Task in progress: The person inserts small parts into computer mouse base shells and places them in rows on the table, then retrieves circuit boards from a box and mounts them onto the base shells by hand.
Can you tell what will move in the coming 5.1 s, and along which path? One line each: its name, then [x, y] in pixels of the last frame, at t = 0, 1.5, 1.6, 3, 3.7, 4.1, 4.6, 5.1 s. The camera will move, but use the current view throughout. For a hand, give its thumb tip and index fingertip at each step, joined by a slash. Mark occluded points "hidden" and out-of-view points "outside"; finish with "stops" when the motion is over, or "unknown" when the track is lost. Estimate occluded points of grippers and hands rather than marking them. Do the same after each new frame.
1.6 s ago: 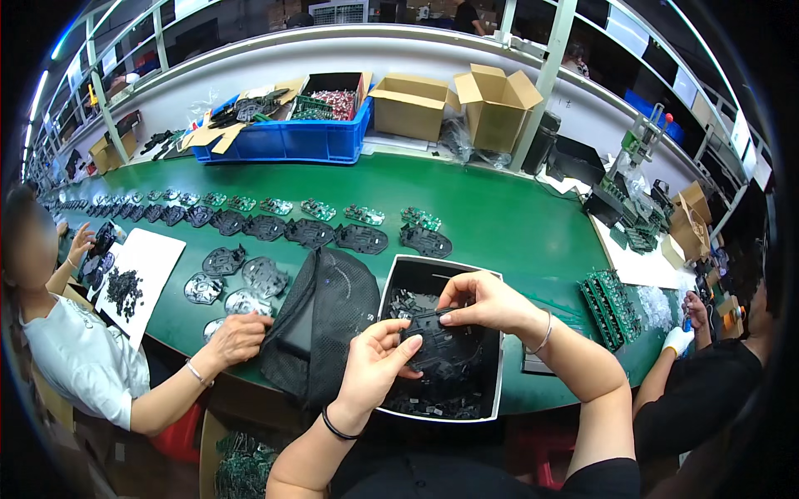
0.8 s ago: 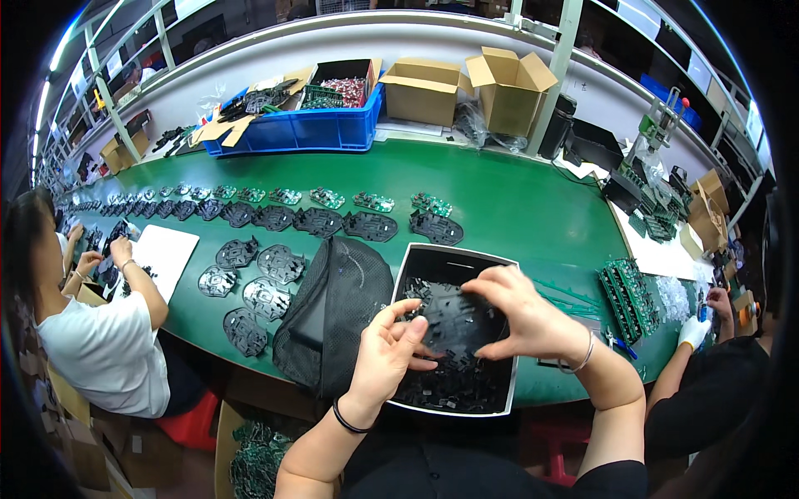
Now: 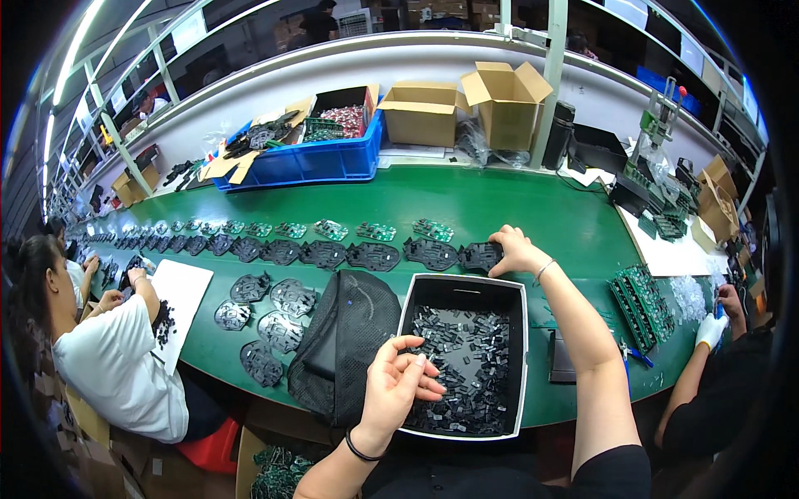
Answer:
black mouse base shell: [481, 257] [450, 269] stops
black mouse base shell: [261, 363] [253, 379] [252, 380] [440, 357] [446, 368] [448, 362] [524, 257] [490, 280]
small black plastic part: hidden hidden hidden [469, 325] [452, 333] hidden hidden hidden
left hand: [419, 358]/[419, 343] [271, 393]/[248, 388] [270, 393]/[245, 390] [431, 373]/[422, 342] [434, 377]/[427, 345] [430, 376]/[424, 345] [466, 411]/[464, 389] [298, 347]/[310, 347]
right hand: [493, 277]/[491, 243] [478, 392]/[471, 387] [480, 393]/[474, 389] [479, 325]/[477, 318] [456, 339]/[453, 329] [479, 386]/[457, 319] [529, 276]/[533, 240] [516, 284]/[513, 267]

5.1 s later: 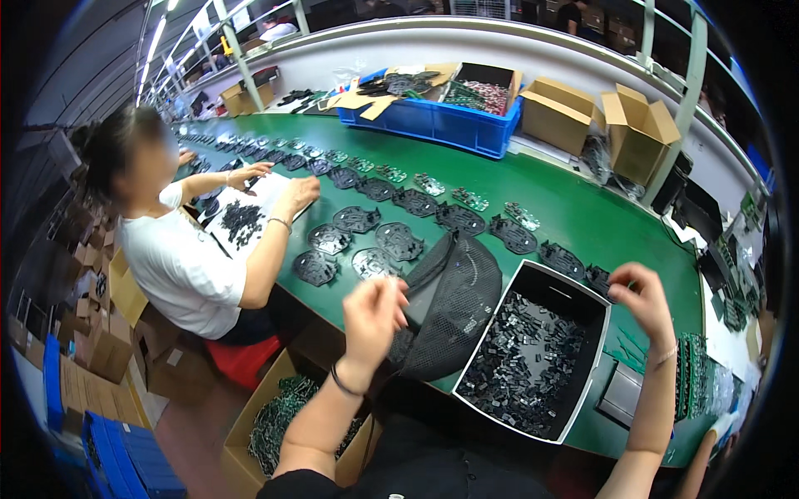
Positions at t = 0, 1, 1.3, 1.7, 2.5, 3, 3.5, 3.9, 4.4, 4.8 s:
black mouse base shell: [398, 241] [471, 255] [515, 316] [543, 351] [541, 370] [544, 365] [603, 297] [627, 291] [618, 288] [616, 285]
small black plastic part: hidden hidden [570, 320] [588, 335] [542, 352] hidden hidden hidden hidden hidden
left hand: [396, 285]/[406, 290] [448, 303]/[458, 291] [473, 363]/[480, 356] [499, 386]/[508, 379] [500, 402]/[512, 391] [496, 398]/[508, 389] [499, 386]/[522, 361] [502, 393]/[515, 372] stops
right hand: [605, 300]/[607, 284] [564, 355]/[561, 353] [588, 322]/[573, 319] [601, 343]/[592, 333] [547, 360]/[547, 345] [558, 383]/[551, 329] [602, 329]/[613, 278] [624, 315]/[637, 284] [607, 297]/[615, 265] [562, 280]/[571, 250]

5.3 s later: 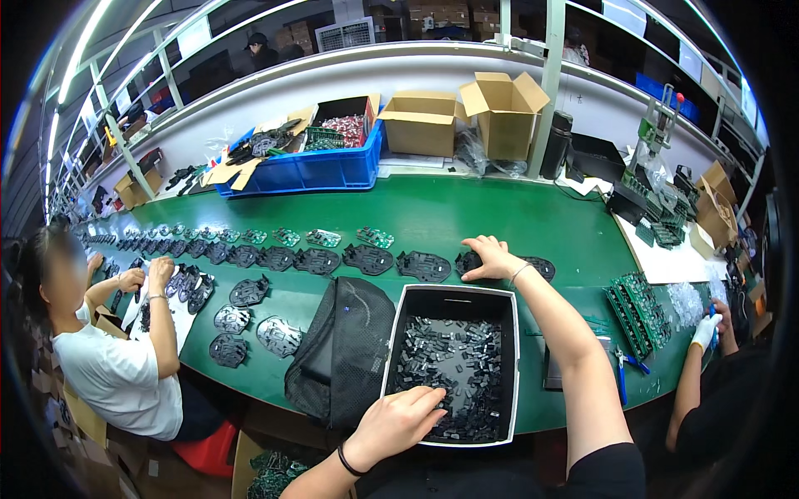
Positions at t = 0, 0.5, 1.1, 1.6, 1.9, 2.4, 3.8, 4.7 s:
black mouse base shell: [280, 336] [280, 336] [279, 315] [418, 353] [450, 368] [462, 373] [461, 382] [560, 265]
small black plastic part: hidden hidden hidden [480, 333] [498, 334] [483, 339] hidden hidden
left hand: [442, 415]/[441, 395] [306, 347]/[303, 344] [293, 331]/[295, 327] [385, 391]/[390, 383] [421, 405]/[426, 395] [432, 413]/[438, 402] [433, 418]/[442, 407] [428, 410]/[427, 399]
right hand: [465, 280]/[465, 244] [467, 294]/[468, 288] [469, 398]/[467, 392] [494, 324]/[479, 332] [508, 331]/[494, 329] [493, 342]/[491, 334] [483, 402]/[462, 349] [561, 277]/[557, 243]

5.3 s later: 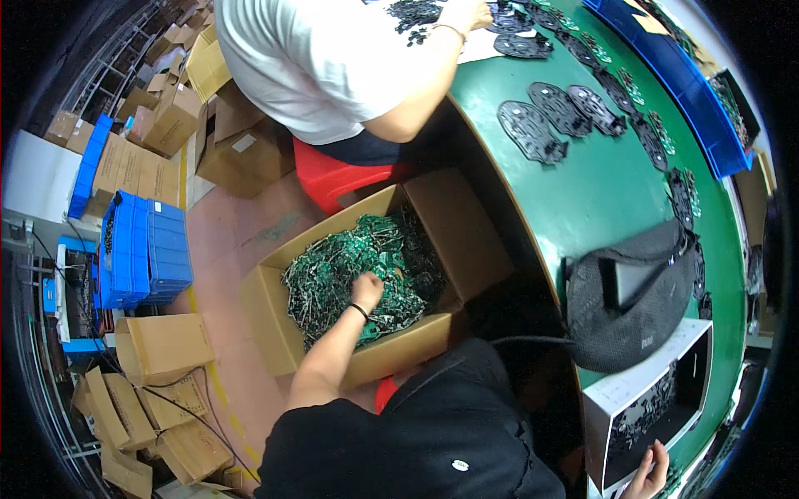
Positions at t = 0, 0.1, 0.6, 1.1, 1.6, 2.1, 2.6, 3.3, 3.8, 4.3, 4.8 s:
stack of green circuit boards: hidden hidden hidden [386, 232] [419, 241] [697, 281] [676, 270] [680, 262] [658, 251] [680, 257] [670, 253]
green circuit board: hidden hidden hidden hidden hidden hidden hidden [707, 233] [699, 218] stops
left hand: [383, 279]/[382, 280] [399, 281]/[396, 276] [403, 246]/[396, 216] [396, 242]/[397, 224] [398, 237]/[403, 233] [697, 252]/[702, 257] [680, 211]/[689, 242] [664, 208]/[683, 236] [660, 196]/[676, 232] [667, 191]/[680, 214] [663, 187]/[667, 206]
right hand: [651, 451]/[658, 442] [656, 452]/[661, 446] [664, 461]/[668, 457] [669, 450]/[669, 448] [695, 445]/[696, 441] [733, 313]/[739, 301] [678, 285]/[684, 256] [718, 243]/[720, 237] [672, 241]/[679, 230] [651, 223]/[659, 206] [691, 276]/[689, 283]

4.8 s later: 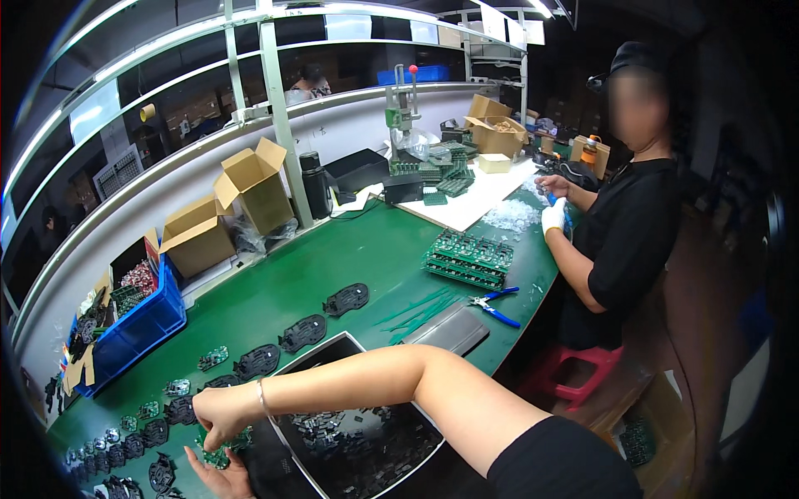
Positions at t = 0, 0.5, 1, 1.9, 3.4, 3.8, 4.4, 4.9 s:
stack of green circuit boards: [225, 445] [223, 443] [231, 438] [232, 437] [229, 465] [233, 440] [219, 442] [214, 449]
green circuit board: hidden [224, 389] [252, 333] [206, 367] stops
green circuit board: hidden hidden hidden [236, 424] [242, 343] stops
green circuit board: hidden hidden hidden hidden hidden [200, 394] [315, 294] [286, 314]
left hand: [186, 447]/[201, 432] [191, 453]/[199, 440] [204, 448]/[210, 435] [209, 441]/[213, 429] [184, 463]/[214, 437] [231, 444]/[216, 434] [217, 451]/[206, 446] [217, 445]/[212, 442]
right hand: [222, 443]/[230, 437] [235, 362]/[221, 358] [258, 323]/[256, 319] [228, 409]/[234, 405] [231, 466]/[219, 464] [212, 357]/[199, 357] [322, 277]/[323, 274] [235, 436]/[224, 432]

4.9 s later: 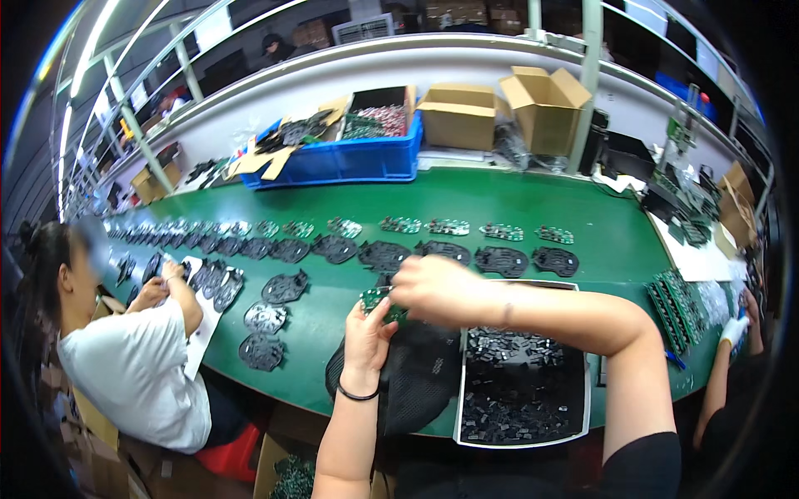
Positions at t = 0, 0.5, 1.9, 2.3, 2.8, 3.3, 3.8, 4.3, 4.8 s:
stack of green circuit boards: [381, 303] [385, 297] [404, 299] [400, 285] hidden hidden hidden hidden hidden
green circuit board: hidden hidden [587, 233] [588, 234] [589, 235] [590, 237] [590, 237] [574, 234] [565, 233]
green circuit board: hidden hidden hidden hidden [578, 205] [592, 262] [569, 256] [561, 263] hidden
left hand: [384, 301]/[381, 295] [379, 293]/[382, 289] [399, 300]/[384, 278] [419, 302]/[369, 258] [417, 302]/[409, 278] [400, 313]/[406, 303] [368, 315]/[376, 309] [315, 399]/[318, 393] [319, 391]/[321, 383]
right hand: [417, 307]/[410, 296] [426, 310]/[416, 303] [574, 210]/[575, 203] [414, 287]/[407, 276] [591, 187]/[592, 184] [604, 255]/[605, 252] [588, 246]/[587, 244] [559, 242]/[567, 230] [551, 262]/[556, 244]

